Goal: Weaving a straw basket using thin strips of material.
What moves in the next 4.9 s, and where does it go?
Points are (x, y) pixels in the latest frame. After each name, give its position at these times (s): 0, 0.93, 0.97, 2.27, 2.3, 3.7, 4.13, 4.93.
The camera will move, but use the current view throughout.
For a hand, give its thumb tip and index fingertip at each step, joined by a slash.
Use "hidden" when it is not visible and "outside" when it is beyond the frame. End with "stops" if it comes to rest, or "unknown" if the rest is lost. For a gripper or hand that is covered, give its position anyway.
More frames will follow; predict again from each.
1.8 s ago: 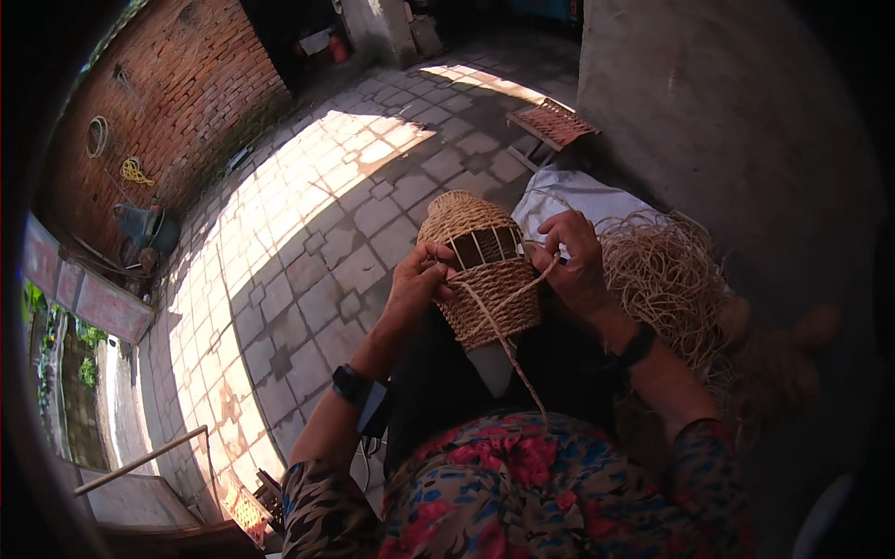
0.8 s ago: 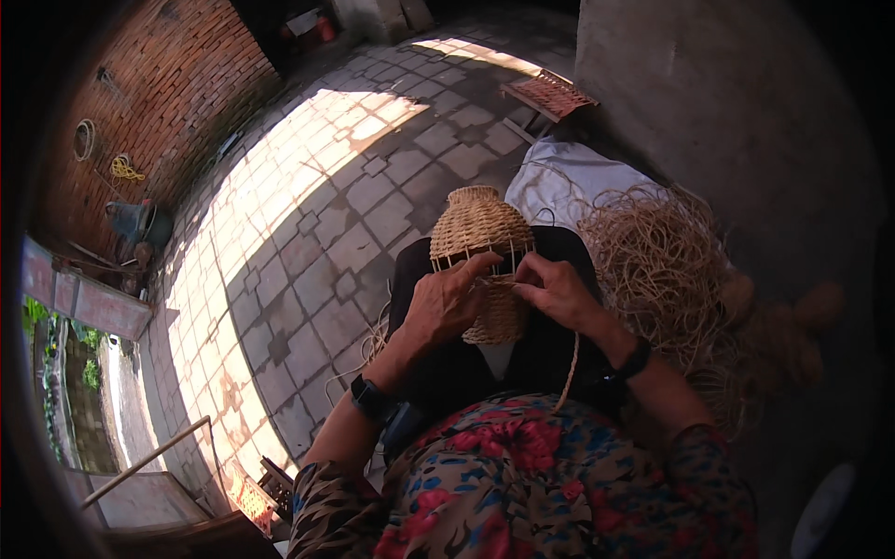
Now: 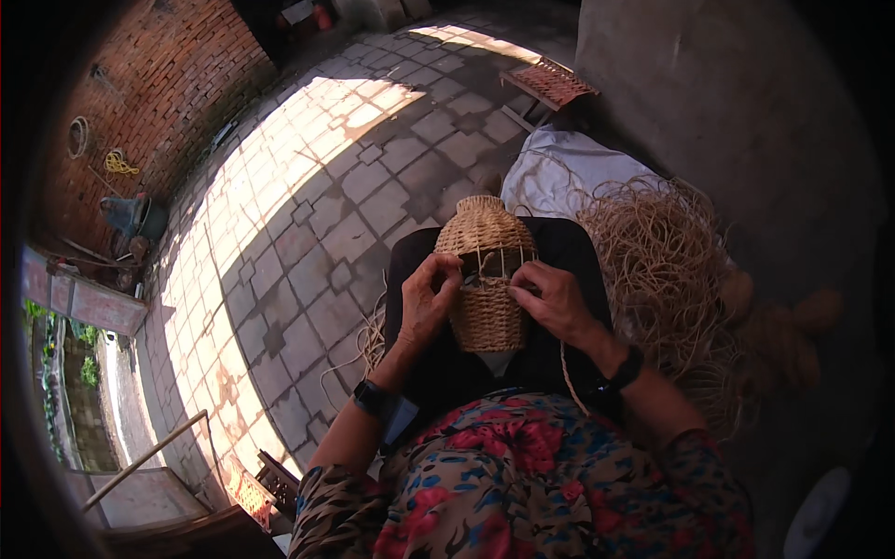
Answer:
twisted straw strand: (565, 366) (493, 280) (493, 280) (430, 291) (433, 290) (456, 280) (422, 265) (411, 255)
left hand: (456, 273)/(456, 264) (474, 286)/(468, 281) (472, 286)/(467, 279) (277, 296)/(281, 301) (296, 292)/(299, 298) (443, 282)/(437, 268) (451, 293)/(449, 291) (474, 283)/(474, 286)
right hand: (515, 293)/(520, 286) (514, 286)/(521, 280) (516, 285)/(523, 279) (501, 284)/(504, 276) (499, 281)/(504, 277) (487, 294)/(488, 286) (495, 288)/(499, 286) (521, 270)/(513, 267)

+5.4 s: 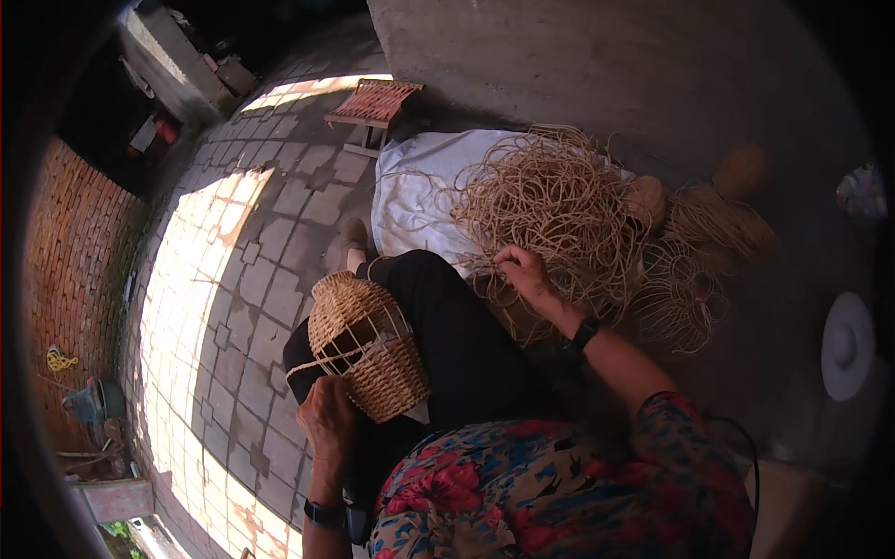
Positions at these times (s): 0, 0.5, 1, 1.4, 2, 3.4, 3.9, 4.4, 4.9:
twisted straw strand: hidden hidden (485, 319) (321, 352) (399, 406) (237, 418) (264, 386) (307, 354) (350, 383)
left hand: (339, 384)/(338, 384) (331, 394)/(327, 401) (402, 400)/(405, 375) (147, 472)/(153, 459) (335, 360)/(375, 331) (206, 443)/(212, 435) (263, 414)/(280, 404) (378, 429)/(376, 412) (331, 455)/(325, 443)
right hand: (503, 265)/(498, 263) (512, 245)/(524, 256) (394, 429)/(389, 391) (562, 194)/(556, 186) (333, 280)/(319, 270) (425, 366)/(396, 362) (386, 299)/(367, 289) (358, 364)/(363, 370) (389, 307)/(389, 305)

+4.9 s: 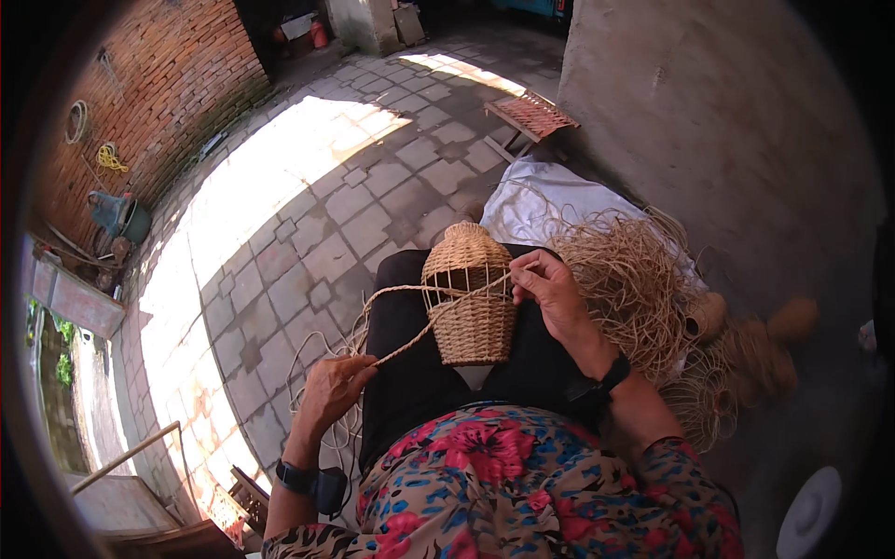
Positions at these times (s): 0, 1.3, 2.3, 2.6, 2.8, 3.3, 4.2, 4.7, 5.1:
twisted straw strand: (441, 314) (438, 284) (404, 244) (461, 232) (487, 227) (478, 229) (491, 225) (477, 238) (477, 243)
left hand: (371, 373)/(370, 359) (451, 359)/(449, 356) (425, 308)/(418, 307) (438, 297)/(435, 294) (442, 300)/(441, 298) (450, 276)/(450, 275) (443, 275)/(445, 261) (455, 272)/(456, 261) (461, 286)/(461, 280)
right hand: (517, 269)/(515, 267) (483, 268)/(477, 264) (464, 288)/(462, 282) (461, 284)/(462, 283) (458, 284)/(461, 282) (483, 246)/(484, 255) (468, 286)/(467, 281) (494, 287)/(495, 285) (492, 293)/(491, 289)

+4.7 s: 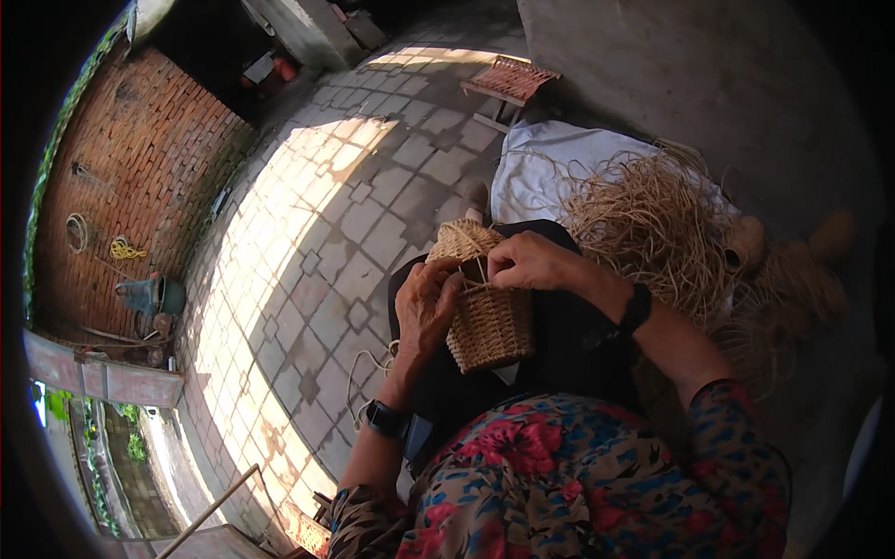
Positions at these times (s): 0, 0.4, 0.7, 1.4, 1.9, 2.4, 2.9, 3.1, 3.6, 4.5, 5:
twisted straw strand: (468, 238) (471, 241) (469, 241) (467, 245) (453, 238) (461, 234) (461, 239) (466, 243) (464, 242) (467, 240) (431, 236)
left hand: (455, 278)/(454, 267) (465, 291)/(464, 284) (438, 303)/(434, 295) (457, 298)/(449, 302) (461, 301)/(453, 301) (461, 300)/(454, 302) (459, 301)/(452, 302) (459, 304)/(452, 302) (468, 302)/(470, 292) (465, 305)/(465, 299) (466, 305)/(465, 299)
right hand: (499, 283)/(501, 280) (499, 289)/(499, 284) (499, 287)/(499, 284) (500, 292)/(500, 288) (483, 268)/(479, 261) (497, 273)/(486, 260) (496, 286)/(486, 275) (496, 293)/(482, 288) (494, 289)/(485, 285) (492, 265)/(492, 267) (497, 284)/(499, 275)

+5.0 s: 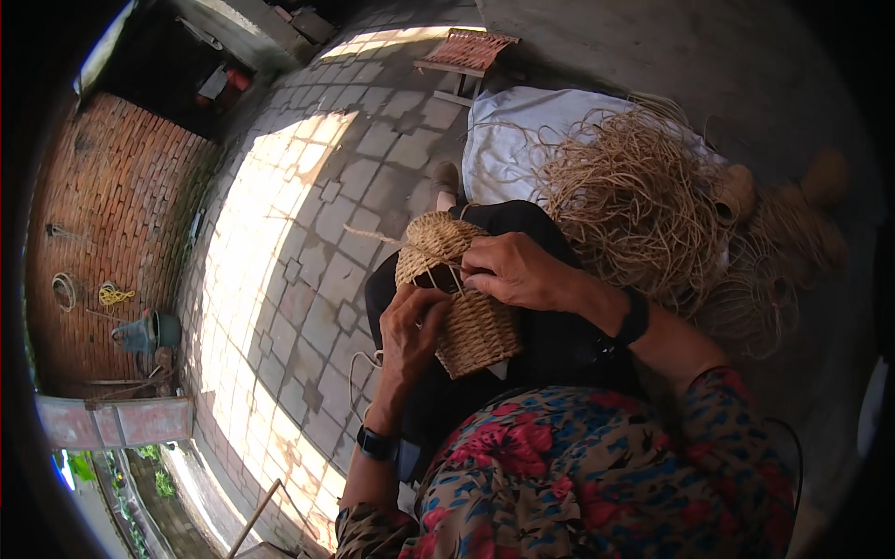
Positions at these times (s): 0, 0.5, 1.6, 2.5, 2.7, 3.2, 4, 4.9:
twisted straw strand: (394, 240) (353, 262) (373, 312) (367, 246) (394, 225) (427, 208) (414, 293) (392, 323)
left hand: (443, 306)/(441, 300) (437, 308)/(431, 299) (438, 291)/(435, 292) (432, 296)/(431, 293) (439, 285)/(433, 273) (432, 299)/(411, 280) (380, 311)/(377, 303) (399, 334)/(399, 341)
right hand: (472, 281)/(473, 270) (403, 313)/(412, 306) (461, 284)/(439, 262) (478, 303)/(454, 293) (477, 308)/(455, 294) (461, 284)/(459, 283) (481, 273)/(470, 272) (483, 283)/(477, 284)

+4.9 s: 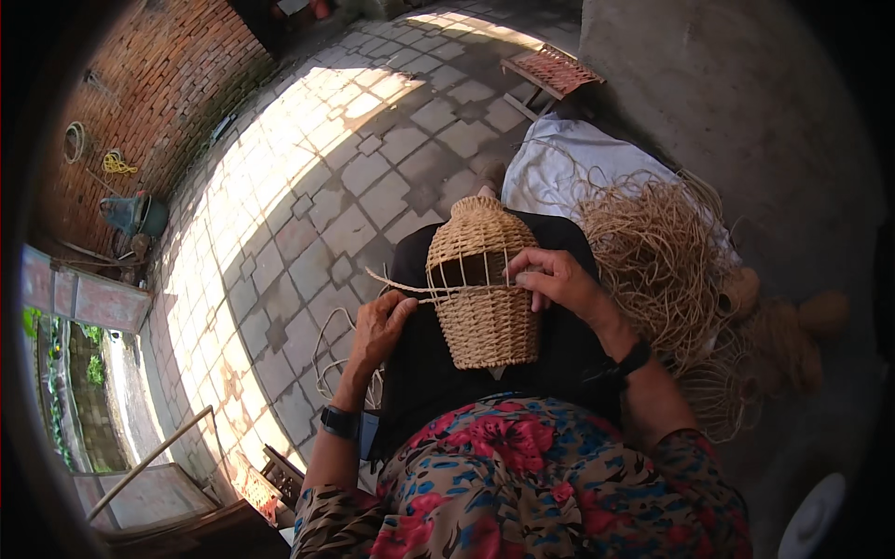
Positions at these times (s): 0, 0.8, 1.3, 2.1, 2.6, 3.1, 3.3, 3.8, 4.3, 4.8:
twisted straw strand: (408, 288) (408, 260) (415, 255) (443, 212) (429, 251) (421, 247) (457, 282) (446, 240) (455, 261) (420, 289)
left hand: (413, 301)/(407, 308) (457, 297)/(451, 292) (450, 294)/(445, 294) (471, 268)/(466, 265) (451, 307)/(446, 304) (446, 290)/(442, 286) (441, 278)/(434, 272) (467, 273)/(455, 269) (456, 280)/(440, 258) (401, 280)/(400, 286)
right hand: (520, 281)/(512, 280) (510, 293)/(514, 294) (530, 272)/(516, 276) (503, 287)/(502, 279) (512, 286)/(504, 278) (503, 302)/(498, 285) (504, 302)/(492, 286) (506, 300)/(492, 285) (508, 298)/(505, 277) (514, 270)/(512, 263)

